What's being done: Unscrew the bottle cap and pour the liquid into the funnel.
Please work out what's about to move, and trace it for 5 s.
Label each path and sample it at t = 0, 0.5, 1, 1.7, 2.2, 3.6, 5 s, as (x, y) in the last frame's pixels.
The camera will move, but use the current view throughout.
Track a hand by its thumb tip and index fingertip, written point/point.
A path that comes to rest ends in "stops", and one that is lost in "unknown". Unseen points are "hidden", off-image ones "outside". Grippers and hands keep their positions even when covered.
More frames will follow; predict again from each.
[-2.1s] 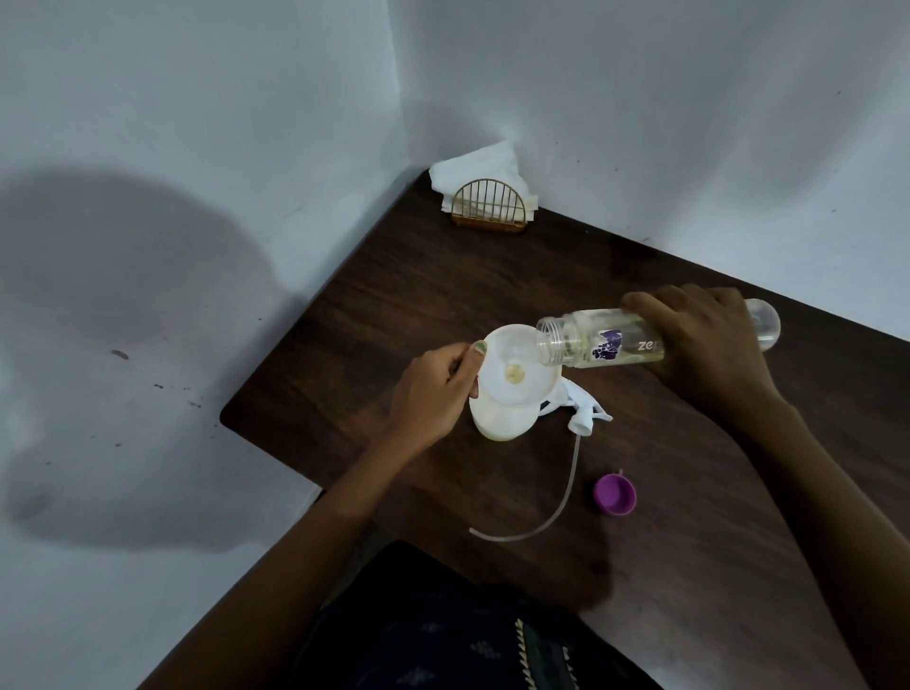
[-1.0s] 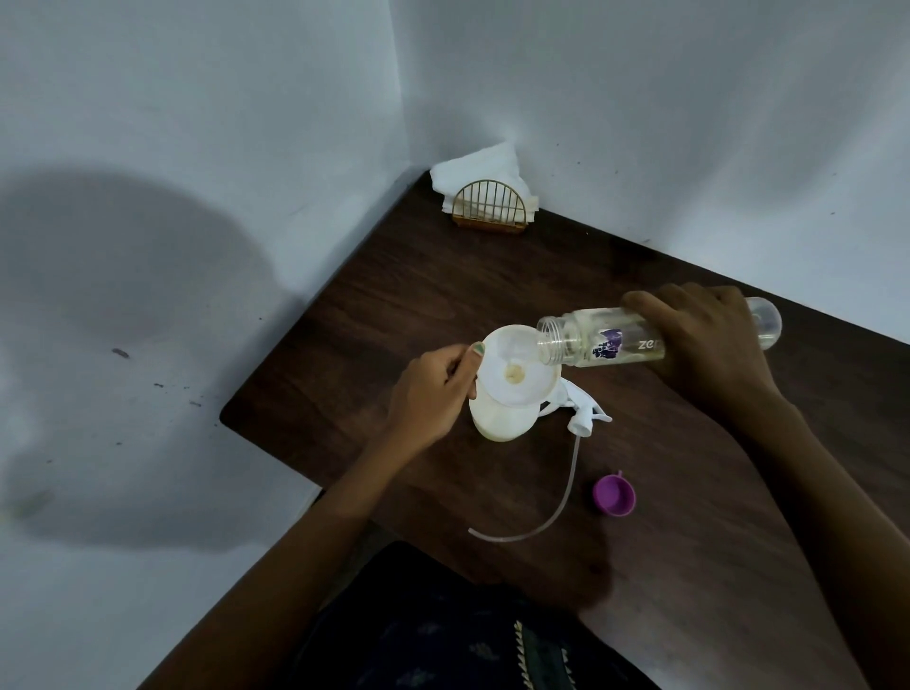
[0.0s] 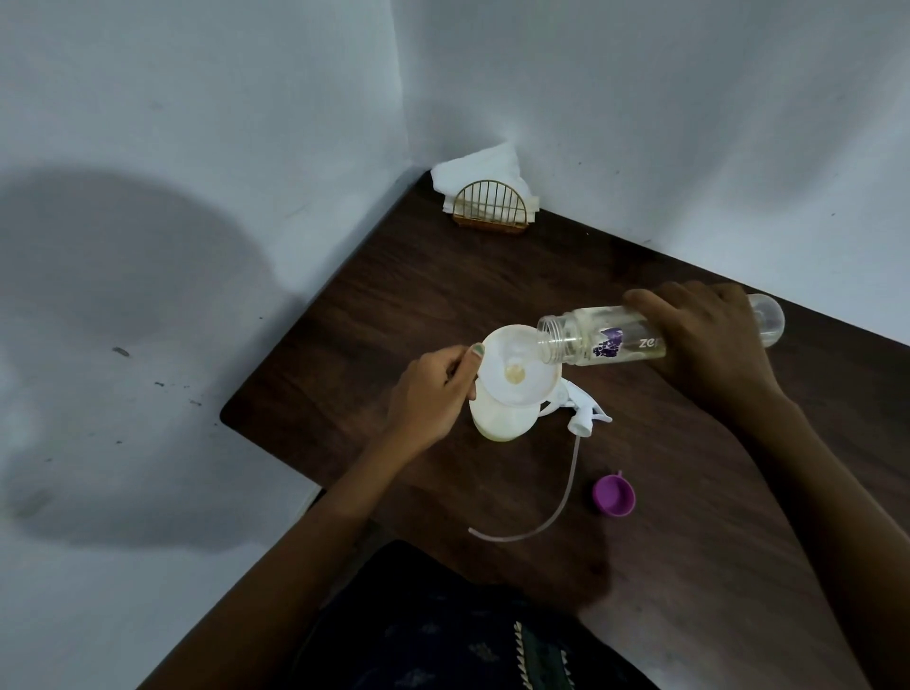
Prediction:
right hand: (639, 348)/(634, 299) (641, 350)/(634, 298) (643, 347)/(635, 296) (642, 346)/(635, 296) (641, 343)/(637, 297) (646, 340)/(637, 297) (648, 331)/(638, 297)

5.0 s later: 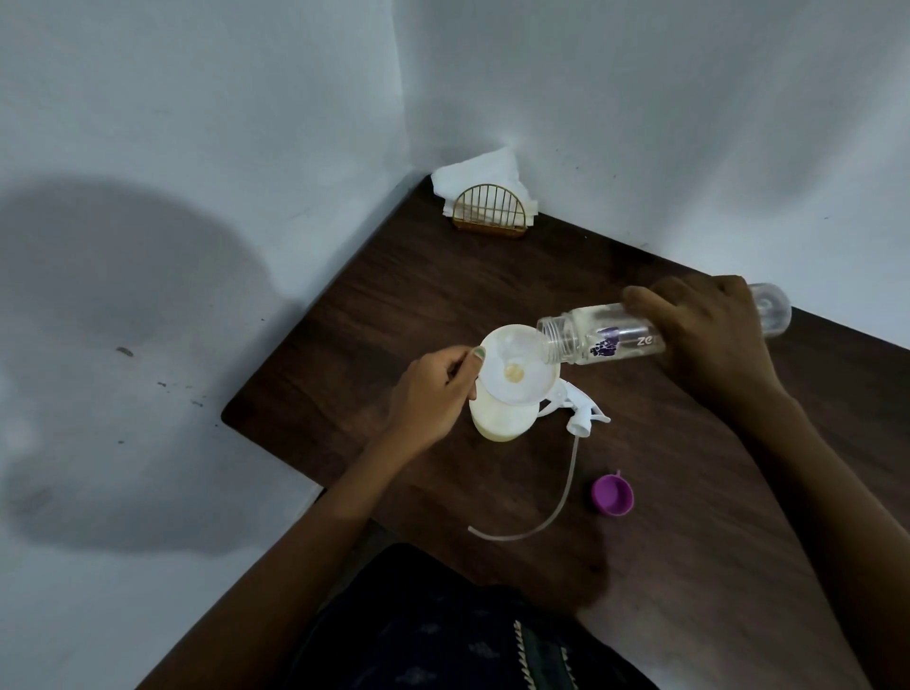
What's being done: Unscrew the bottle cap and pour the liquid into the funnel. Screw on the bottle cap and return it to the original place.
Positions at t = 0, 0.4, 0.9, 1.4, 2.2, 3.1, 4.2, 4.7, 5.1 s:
clear plastic bottle: (654, 327) (654, 327) (649, 331) (626, 319) (691, 297) (652, 262) (665, 195) (658, 204) (651, 207)
purple bottle cap: (611, 494) (611, 494) (611, 494) (611, 494) (611, 494) (624, 466) outside (790, 13) (771, 37)
left hand: (477, 348)/(475, 386) (480, 349)/(481, 380) (481, 349)/(486, 372) (459, 328)/(464, 339) (748, 313)/(716, 243) (701, 265)/(673, 214) (752, 160)/(706, 111) (722, 187)/(707, 124) (732, 188)/(701, 126)
right hand: (645, 331)/(636, 297) (644, 327)/(635, 298) (640, 342)/(632, 301) (582, 360)/(613, 308) (622, 325)/(667, 271) (606, 479)/(622, 446) (718, 44)/(792, 1) (751, 92)/(711, 15) outside/(824, 33)

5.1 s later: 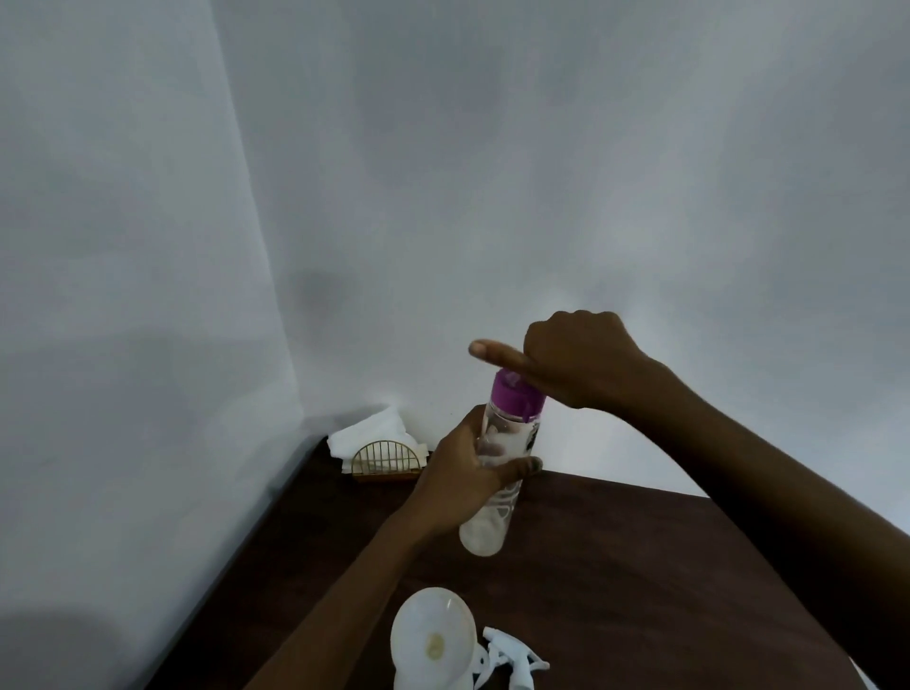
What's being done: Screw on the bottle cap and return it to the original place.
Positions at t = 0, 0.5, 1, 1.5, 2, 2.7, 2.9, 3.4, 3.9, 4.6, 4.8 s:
clear plastic bottle: (499, 472) (491, 477) (483, 478) (489, 482) (490, 487) (498, 503) (494, 466) (474, 430) (474, 428) (476, 436) (476, 436)
purple bottle cap: (518, 393) (501, 397) (488, 405) (505, 418) (503, 412) (506, 445) (501, 430) (477, 398) stops
left hand: (542, 455)/(512, 411) (530, 460)/(505, 418) (516, 463)/(493, 419) (530, 472)/(506, 427) (525, 473)/(507, 431) (521, 505)/(504, 456) (515, 488)/(495, 452) (493, 444)/(457, 419) (492, 443)/(456, 419) (459, 483)/(441, 451) (422, 539)/(417, 509)
right hand: (475, 348)/(549, 374) (487, 363)/(551, 390) (479, 369)/(534, 394) (467, 386)/(517, 395) (489, 430)/(468, 395) (502, 479)/(493, 435) (496, 458)/(494, 422) (467, 423)/(476, 391) (464, 422)/(479, 389) (484, 451)/(492, 418) (477, 516)/(477, 489)

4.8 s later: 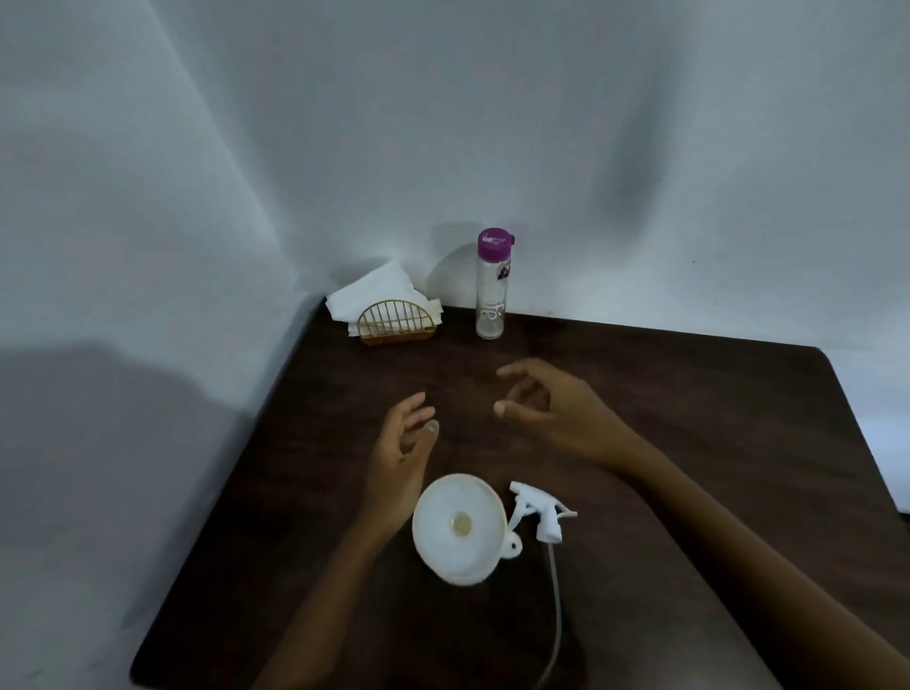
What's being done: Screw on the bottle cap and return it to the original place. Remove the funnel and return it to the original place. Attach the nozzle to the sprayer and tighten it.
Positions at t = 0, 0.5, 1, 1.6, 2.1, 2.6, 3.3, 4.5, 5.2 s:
white plastic funnel: (459, 526) (456, 521) (460, 520) (457, 517) (464, 515) (503, 461) (552, 387) (553, 335) (553, 335)
left hand: (433, 426)/(425, 393) (450, 558)/(440, 517) (455, 568)/(441, 514) (455, 565)/(442, 508) (455, 564)/(439, 512) (409, 469)/(421, 443) (560, 404)/(521, 366) (475, 399)/(479, 377) outside
right hand: (496, 407)/(495, 372) (487, 523)/(474, 499) (492, 527)/(484, 514) (500, 523)/(485, 508) (508, 522)/(490, 510) (545, 468)/(530, 452) (577, 403)/(583, 367) (592, 452)/(596, 433) (529, 527)/(562, 521)

